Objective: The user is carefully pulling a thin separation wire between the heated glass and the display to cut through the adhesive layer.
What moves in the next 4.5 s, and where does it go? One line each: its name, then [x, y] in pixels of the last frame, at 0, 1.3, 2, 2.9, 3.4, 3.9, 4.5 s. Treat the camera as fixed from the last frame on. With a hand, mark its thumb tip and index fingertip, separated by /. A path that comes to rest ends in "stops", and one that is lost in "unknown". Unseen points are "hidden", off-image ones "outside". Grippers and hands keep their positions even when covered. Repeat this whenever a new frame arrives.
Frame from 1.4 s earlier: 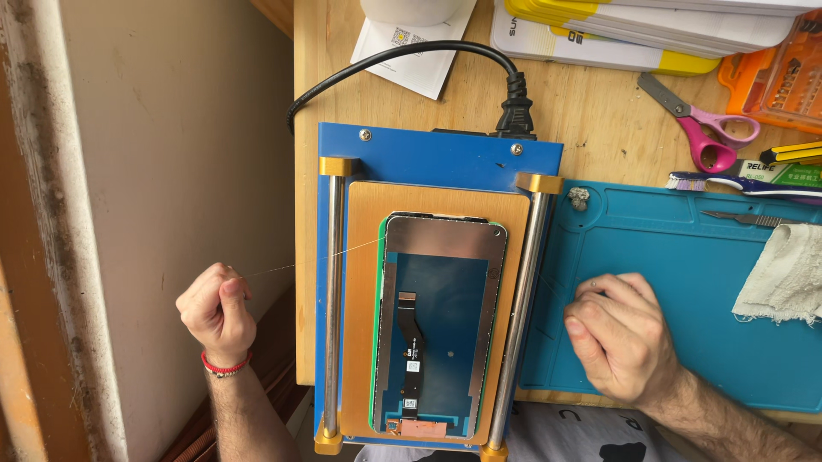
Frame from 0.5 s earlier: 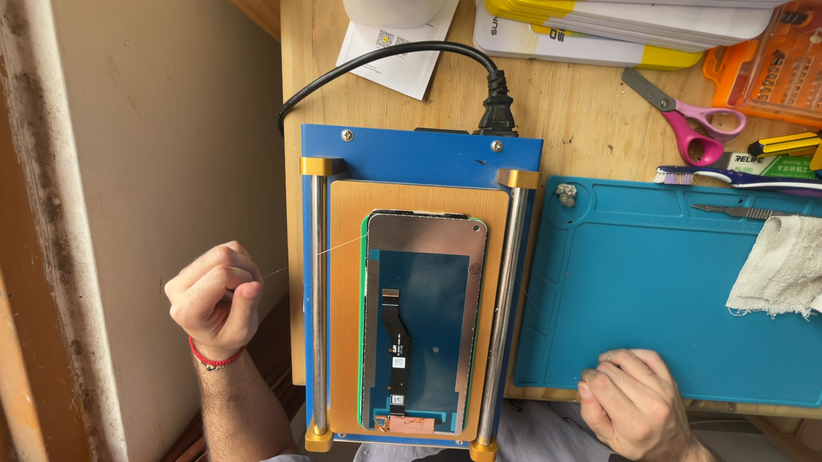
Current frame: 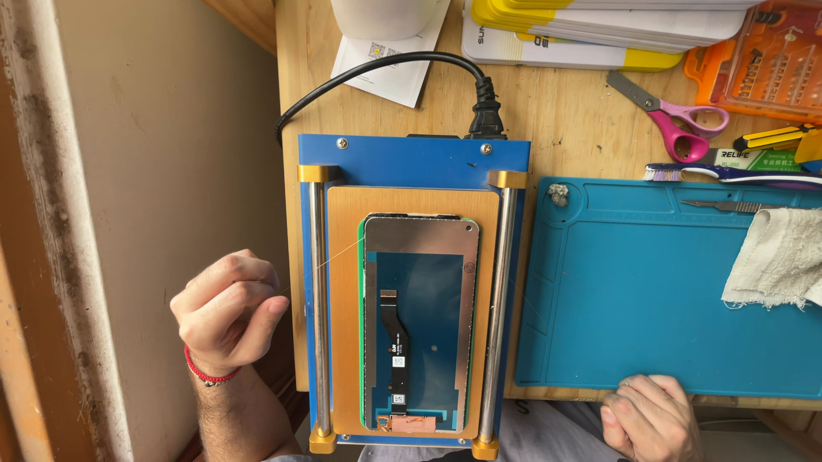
left hand: [281, 292]/[269, 305] [277, 333]/[279, 353] [253, 366]/[260, 390] [241, 412]/[245, 440] [232, 419]/[240, 444] [235, 399]/[246, 428] [227, 360]/[243, 382]
right hand: [609, 408]/[613, 417] [630, 362]/[626, 376] [589, 317]/[587, 330] [542, 261]/[545, 280] [536, 232]/[530, 272] [522, 261]/[535, 276] [543, 306]/[552, 323]

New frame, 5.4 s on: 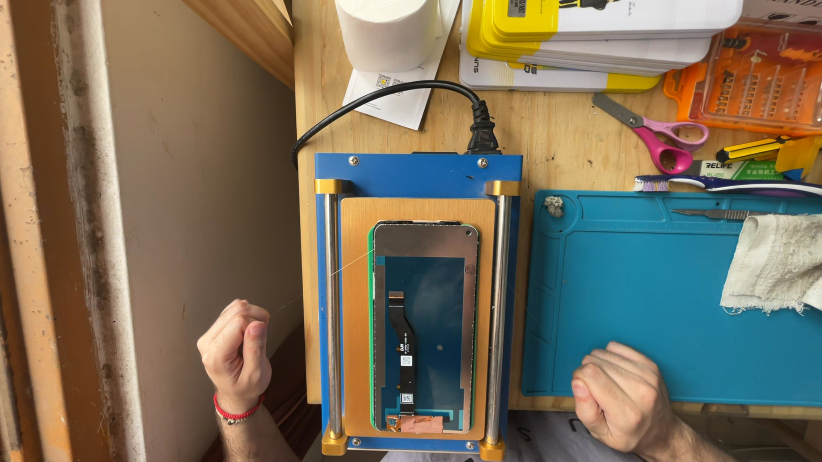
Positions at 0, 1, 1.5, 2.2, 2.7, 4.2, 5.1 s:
thin separation wire: [358, 258] [354, 256] [363, 256] [379, 264] [382, 266] [378, 275] [368, 280]
left hand: [254, 319]/[258, 348] [287, 283]/[271, 306] [298, 295]/[294, 312] [293, 331]/[289, 354] [277, 369]/[282, 387] outside [238, 383]/[256, 402]
right hand: [580, 383]/[588, 398] [614, 432]/[613, 438] [645, 408]/[639, 426] [655, 339]/[651, 361] [665, 326]/[657, 347] [546, 237]/[559, 266] [523, 292]/[542, 311]

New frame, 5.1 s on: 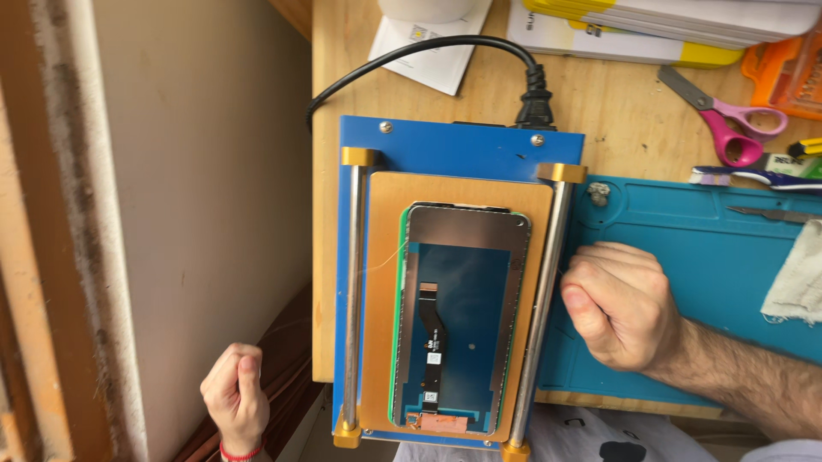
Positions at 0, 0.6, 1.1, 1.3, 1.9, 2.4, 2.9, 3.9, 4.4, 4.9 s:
thin separation wire: [388, 259] [398, 276] [391, 244] [386, 245] [384, 237] [382, 236] [382, 242] [379, 258] stops
left hand: [243, 356]/[261, 375] [227, 326]/[241, 346] [214, 321]/[225, 347] [215, 314]/[231, 337] [264, 278]/[265, 303] [284, 267]/[276, 287] [318, 275]/[315, 287] [283, 341]/[289, 362] [251, 373]/[266, 399] [224, 400]/[244, 428]
right hand: [571, 290]/[584, 309] [598, 321]/[602, 342] [621, 350]/[623, 368] [614, 371]/[615, 387] [625, 411]/[623, 430] [651, 412]/[642, 440] [698, 396]/[678, 416] [700, 259]/[711, 300] [692, 238]/[703, 279] [685, 226]/[697, 270]

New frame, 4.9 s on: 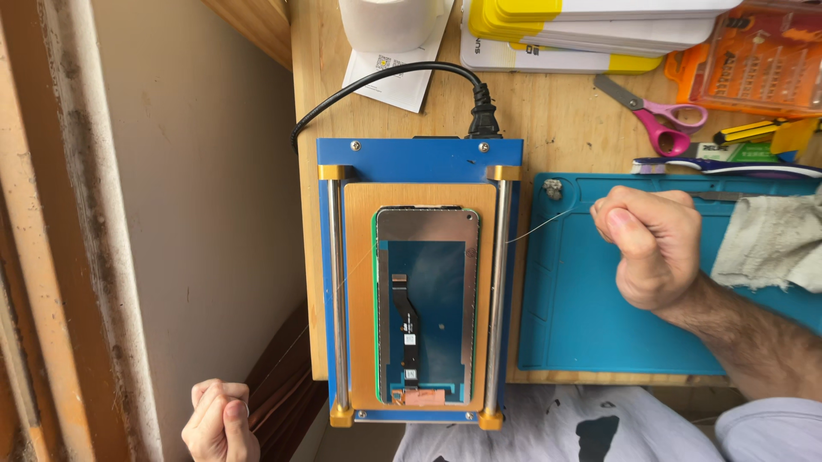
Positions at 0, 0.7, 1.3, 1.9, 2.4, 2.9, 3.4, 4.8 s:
thin separation wire: [360, 263] [362, 260] [363, 256] [369, 254] [370, 248] [367, 245] [369, 243] [367, 249]
left hand: [227, 400]/[247, 426] [211, 430]/[234, 449] [210, 408]/[234, 423] [228, 369]/[248, 389] [252, 322]/[265, 346] [274, 281]/[276, 308] [311, 258]/[297, 283] [284, 310]/[294, 334]
right hand: [615, 210]/[632, 247] [596, 228]/[596, 261] [542, 281]/[547, 303] [558, 307]/[558, 326] [586, 347]/[588, 366] [612, 377]/[616, 393] [651, 404]/[654, 419] [696, 323]/[686, 350]

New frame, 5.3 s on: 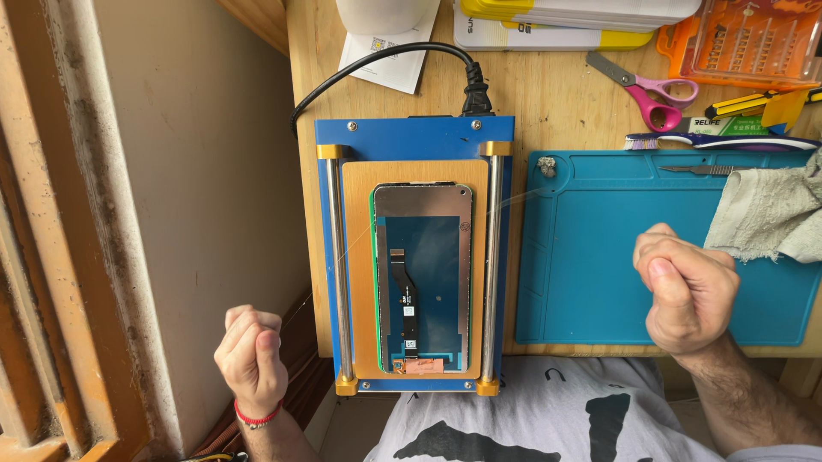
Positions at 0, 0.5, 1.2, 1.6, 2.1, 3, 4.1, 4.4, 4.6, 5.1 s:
thin separation wire: [358, 240] [355, 246] [349, 253] [348, 256] [350, 256] [354, 252] [351, 270] [355, 257] [356, 242] [355, 235]
left hand: [260, 333]/[277, 352] [252, 380]/[264, 402] [238, 420]/[250, 440] [236, 407]/[245, 435] [244, 385]/[250, 413] [263, 322]/[270, 345] [277, 268]/[283, 291] [276, 263]/[280, 285] [278, 261]/[282, 284] [301, 242]/[290, 270]
right hand: [656, 259]/[654, 290] [617, 221]/[623, 254] [532, 221]/[544, 249] [505, 260]/[523, 281] [514, 284]/[525, 304] [548, 322]/[557, 343] [590, 364]/[599, 382] [602, 373]/[611, 387] [607, 376]/[615, 388] [619, 377]/[628, 393]

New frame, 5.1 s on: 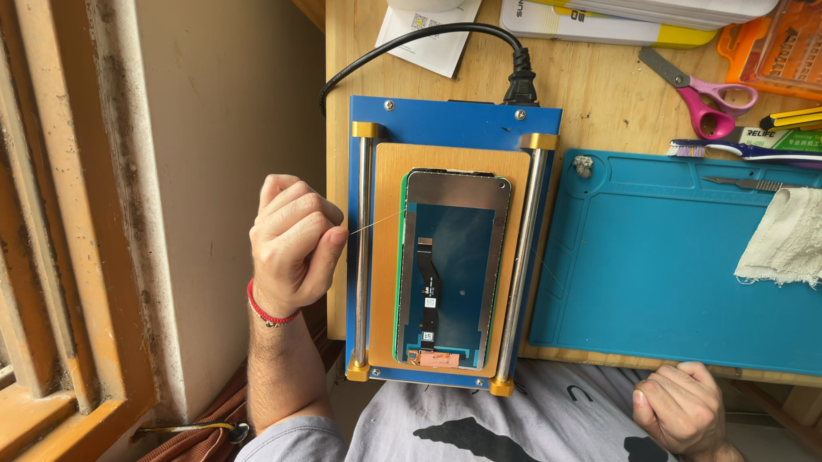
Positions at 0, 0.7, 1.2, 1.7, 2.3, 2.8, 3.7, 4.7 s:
thin separation wire: [385, 219] [399, 223] [406, 232] [418, 233] [415, 238] [418, 239] [397, 245] [403, 239]
left hand: [338, 222]/[322, 249] [333, 253]/[321, 277] [320, 288]/[312, 313] [308, 326]/[310, 343] [286, 361]/[289, 383] [271, 378]/[277, 403] [257, 379]/[272, 402] [261, 374]/[282, 391]
right hand: [640, 389]/[646, 405] [676, 347]/[666, 372] [648, 313]/[642, 341] [656, 290]/[647, 316] [639, 257]/[633, 286] [602, 248]/[601, 276] [583, 247]/[580, 272] [562, 253]/[556, 274]

